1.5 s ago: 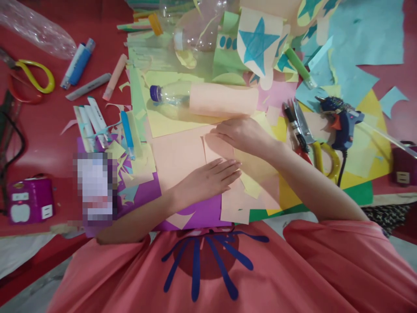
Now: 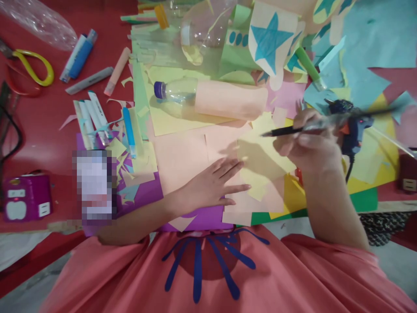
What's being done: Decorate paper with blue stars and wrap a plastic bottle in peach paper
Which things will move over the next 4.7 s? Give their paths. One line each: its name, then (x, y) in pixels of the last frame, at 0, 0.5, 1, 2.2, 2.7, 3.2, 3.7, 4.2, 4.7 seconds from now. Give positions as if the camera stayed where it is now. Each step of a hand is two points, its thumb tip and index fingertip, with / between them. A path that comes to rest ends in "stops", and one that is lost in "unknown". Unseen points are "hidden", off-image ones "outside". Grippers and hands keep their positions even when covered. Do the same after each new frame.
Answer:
folded peach paper piece: (223, 153) (223, 153) (225, 163) (225, 159) stops
black and silver pen: (319, 126) (251, 153) (252, 152) hidden hidden (247, 160) (247, 159) (250, 157) (258, 153)
left hand: (234, 203)/(250, 185) (234, 202)/(250, 185) (208, 162)/(213, 161) (206, 165)/(211, 137) (206, 166)/(210, 137) (208, 166)/(210, 137) (212, 166)/(212, 136) stops
right hand: (288, 122)/(288, 127) (218, 151)/(217, 149) (218, 149)/(217, 150) unknown

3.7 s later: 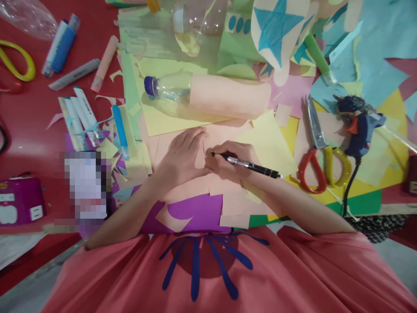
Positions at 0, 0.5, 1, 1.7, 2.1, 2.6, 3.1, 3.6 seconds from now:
black and silver pen: (246, 164) (250, 162) (258, 157) (271, 149) (277, 144) (276, 140) (295, 142) (246, 153)
right hand: (215, 155)/(217, 158) (219, 151)/(222, 156) (225, 147)/(231, 153) (235, 144)/(246, 151) (234, 141)/(254, 150) (240, 146)/(257, 152) (261, 129)/(243, 139) (237, 146)/(228, 138)

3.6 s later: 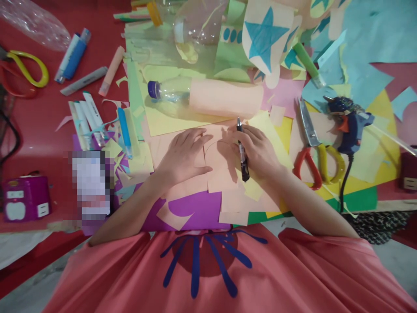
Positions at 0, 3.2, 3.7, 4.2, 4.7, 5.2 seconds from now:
folded peach paper piece: (222, 159) (202, 147) stops
black and silver pen: (242, 151) (252, 147) stops
scissors with red and yellow handles: (313, 143) (244, 179) (237, 173) stops
left hand: (208, 166)/(211, 137) (198, 151)/(196, 135) (201, 154)/(200, 141) (201, 154)/(200, 140) (201, 154)/(197, 138) (201, 154)/(197, 137)
right hand: (234, 144)/(226, 137) (252, 193)/(240, 201) (245, 187)/(230, 188) (245, 186)/(225, 181) (246, 183)/(229, 186) (248, 184)/(233, 187)

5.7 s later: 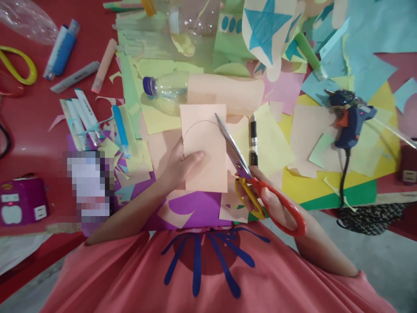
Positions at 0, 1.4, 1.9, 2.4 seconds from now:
folded peach paper piece: (205, 148) (217, 137) (211, 130) (213, 130)
scissors with red and yellow handles: (245, 170) (249, 159) (245, 160) hidden
left hand: (203, 153)/(202, 136) (172, 151)/(211, 155) (204, 148)/(205, 148) (211, 156)/(207, 154)
right hand: (260, 186)/(237, 187) (276, 171)/(235, 172) (265, 173)/(233, 176) unknown

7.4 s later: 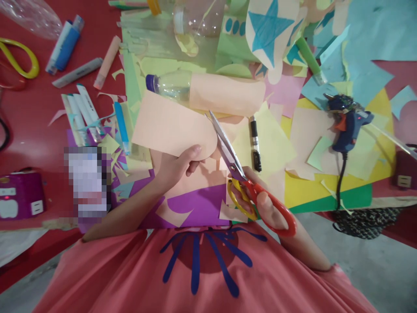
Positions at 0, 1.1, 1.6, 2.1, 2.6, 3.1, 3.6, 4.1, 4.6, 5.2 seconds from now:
folded peach paper piece: (175, 127) (181, 132) (182, 131) (183, 129) (179, 125) (190, 126) (207, 140) (216, 150) (220, 142) (209, 121)
scissors with red and yellow handles: (238, 172) (239, 172) (263, 162) (282, 155) (296, 149) (297, 136) stops
left hand: (197, 146)/(188, 169) (205, 152)/(195, 170) (203, 151)/(195, 169) (202, 150)/(195, 167) (200, 144)/(199, 154) (209, 150)/(196, 148) (219, 157)/(205, 139) (221, 164)/(212, 139) (198, 135)/(196, 122) (202, 142)/(201, 132)

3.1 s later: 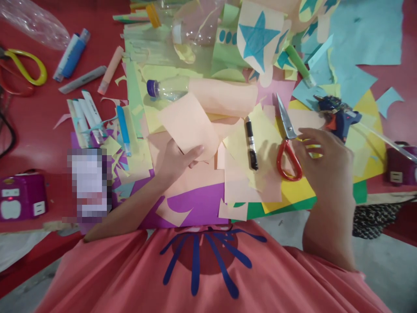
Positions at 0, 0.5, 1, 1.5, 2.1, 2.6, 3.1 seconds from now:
folded peach paper piece: (189, 127) (205, 140) (213, 149) (217, 141) (207, 122) (206, 130) (206, 132)
left hand: (207, 149)/(195, 148) (217, 155)/(204, 139) (219, 162)/(210, 140) (196, 134)/(195, 123) (201, 142)/(199, 132) (201, 147)/(204, 133) (203, 149)/(203, 128)
right hand: (288, 144)/(287, 136) (223, 124)/(221, 125) (230, 132)/(224, 130) (230, 128)/(220, 125) (221, 135)/(219, 127) (218, 141)/(218, 132) (214, 148)/(212, 134)

